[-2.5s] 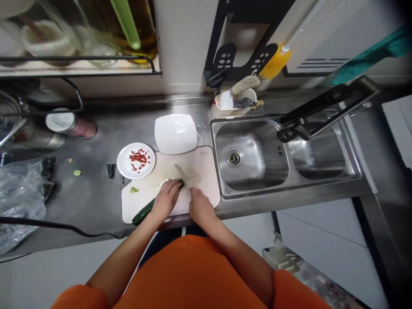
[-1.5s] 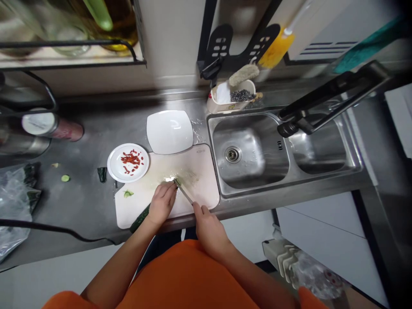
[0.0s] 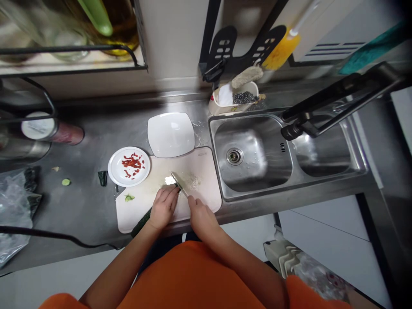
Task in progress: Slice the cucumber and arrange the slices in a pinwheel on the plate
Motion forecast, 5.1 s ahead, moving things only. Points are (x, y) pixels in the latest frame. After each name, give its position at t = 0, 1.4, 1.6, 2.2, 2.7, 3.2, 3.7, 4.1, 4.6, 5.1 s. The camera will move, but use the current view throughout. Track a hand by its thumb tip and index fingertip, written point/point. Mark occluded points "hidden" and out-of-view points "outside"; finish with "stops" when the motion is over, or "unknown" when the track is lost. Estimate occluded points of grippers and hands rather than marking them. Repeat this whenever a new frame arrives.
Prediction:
steel kitchen knife: (183, 189) (188, 201) (188, 201) (185, 195) (181, 186) (189, 187) (187, 197) (188, 200) (186, 197) (182, 189)
right hand: (198, 208)/(190, 202) (206, 229)/(197, 213) (206, 227)/(196, 213) (203, 219)/(194, 213) (194, 204)/(188, 201) (202, 207)/(195, 201) (205, 224)/(197, 215) (206, 226)/(196, 216) (204, 221)/(195, 215) (195, 207)/(189, 203)

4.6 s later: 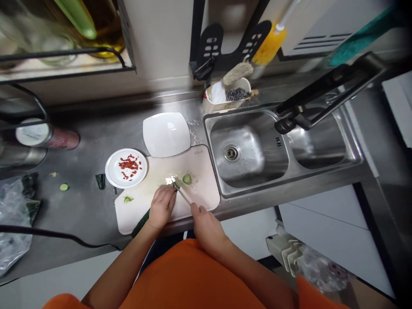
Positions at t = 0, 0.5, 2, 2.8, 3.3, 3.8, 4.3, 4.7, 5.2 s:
steel kitchen knife: (184, 195) (180, 188) (185, 199) (180, 187) (183, 186) (186, 199) (185, 199) (183, 196) (180, 190)
right hand: (202, 217)/(194, 212) (193, 205)/(188, 202) (204, 223)/(196, 216) (193, 204)/(187, 202) (197, 207)/(190, 202) (203, 221)/(194, 215) (203, 222)/(194, 216) (201, 218)/(193, 214) (193, 206)/(187, 203)

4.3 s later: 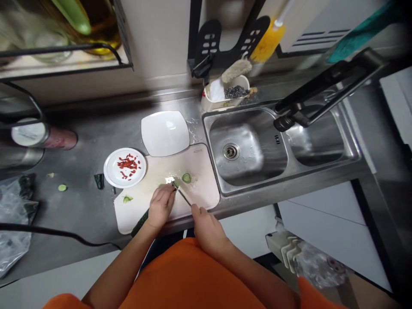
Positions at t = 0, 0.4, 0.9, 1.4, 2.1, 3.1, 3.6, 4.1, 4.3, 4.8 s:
steel kitchen knife: (185, 197) (183, 195) (180, 188) (181, 182) (185, 197) (183, 194) (176, 185) (185, 183) (184, 190) (184, 198)
round cucumber slice: hidden hidden hidden hidden hidden hidden (180, 182) (185, 181) (189, 183) (189, 183)
right hand: (203, 221)/(194, 214) (201, 217)/(193, 212) (193, 204)/(187, 202) (195, 201)/(189, 196) (203, 219)/(194, 212) (199, 214)/(191, 210) (190, 201)/(184, 197) (198, 204)/(192, 198) (200, 210)/(193, 205) (200, 219)/(193, 213)

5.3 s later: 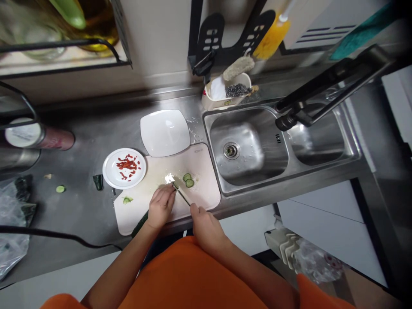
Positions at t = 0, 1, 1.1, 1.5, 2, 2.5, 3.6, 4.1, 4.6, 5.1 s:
steel kitchen knife: (184, 197) (178, 183) (182, 183) (185, 189) (185, 199) (185, 199) (180, 192) (178, 185) (180, 186) (189, 193)
long dark green cucumber: (149, 213) (148, 213) (149, 213) (149, 213) (149, 213) (149, 214) (149, 213) (148, 213) (146, 205) (115, 213)
round cucumber slice: hidden (178, 183) (181, 184) (185, 189) (187, 189) (189, 190) (189, 190) (189, 190) (189, 190) (184, 192)
left hand: (173, 193)/(176, 189) (173, 194)/(176, 187) (173, 194)/(176, 187) (173, 194)/(176, 187) (173, 194)/(175, 188) (173, 194)/(175, 189) (173, 193)/(176, 188) (173, 194)/(176, 188) (150, 205)/(147, 191) (121, 204)/(106, 196)
right hand: (200, 220)/(193, 214) (191, 202)/(185, 195) (194, 201)/(188, 194) (201, 211)/(195, 206) (201, 220)/(194, 215) (201, 221)/(194, 215) (194, 211)/(189, 208) (190, 202)/(184, 196) (194, 203)/(189, 196) (199, 204)/(194, 193)

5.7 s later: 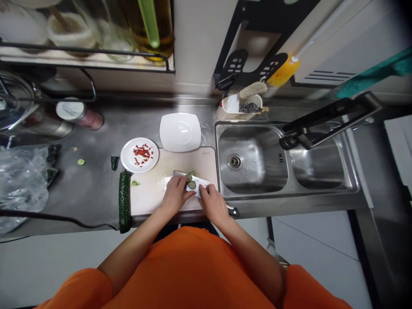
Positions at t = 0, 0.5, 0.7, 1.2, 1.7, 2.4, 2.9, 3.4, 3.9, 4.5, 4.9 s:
steel kitchen knife: (200, 185) (203, 195) (203, 201) (208, 203) (192, 196) (183, 188) (178, 191) (177, 191) (176, 191) (186, 202) (187, 203)
round cucumber slice: (189, 178) (187, 174) (186, 174) (186, 174) (168, 176) (167, 177) (167, 176) (167, 177) (167, 177) (163, 175) (161, 175)
left hand: (193, 190)/(190, 179) (189, 176)/(185, 171) (185, 175)/(183, 168) (183, 173)/(186, 171) (165, 176)/(166, 173) (166, 179)/(166, 173) (165, 180)/(166, 174) (165, 180)/(166, 173) (165, 180)/(166, 174) (159, 176)/(160, 175) (172, 177)/(174, 173)
right hand: (203, 197)/(200, 187) (208, 204)/(203, 197) (213, 212)/(207, 205) (219, 216)/(212, 207) (204, 209)/(197, 204) (192, 205)/(187, 196) (189, 207)/(183, 202) (188, 207)/(182, 202) (187, 206)/(181, 202) (202, 221)/(193, 213) (205, 221)/(195, 214)

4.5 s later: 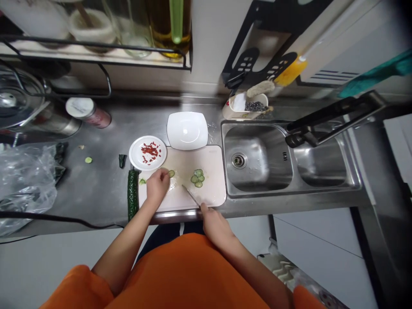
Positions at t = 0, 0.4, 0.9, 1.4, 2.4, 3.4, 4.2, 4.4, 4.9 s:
steel kitchen knife: (194, 200) (195, 201) (199, 201) (200, 197) (197, 190) (193, 192) (192, 191) (193, 192) (197, 197)
round cucumber slice: (194, 179) (194, 179) (193, 179) (179, 177) (183, 176) stops
left hand: (167, 174)/(168, 173) (180, 175)/(182, 171) (193, 180)/(193, 178) (178, 178)/(176, 175) (182, 180)/(183, 171) stops
right hand: (212, 219)/(202, 211) (215, 218)/(204, 212) (215, 217)/(205, 212) (214, 216)/(207, 209) (211, 209)/(204, 202) (206, 207)/(198, 201) (204, 206)/(197, 201) (204, 207)/(197, 201) (213, 217)/(204, 209)

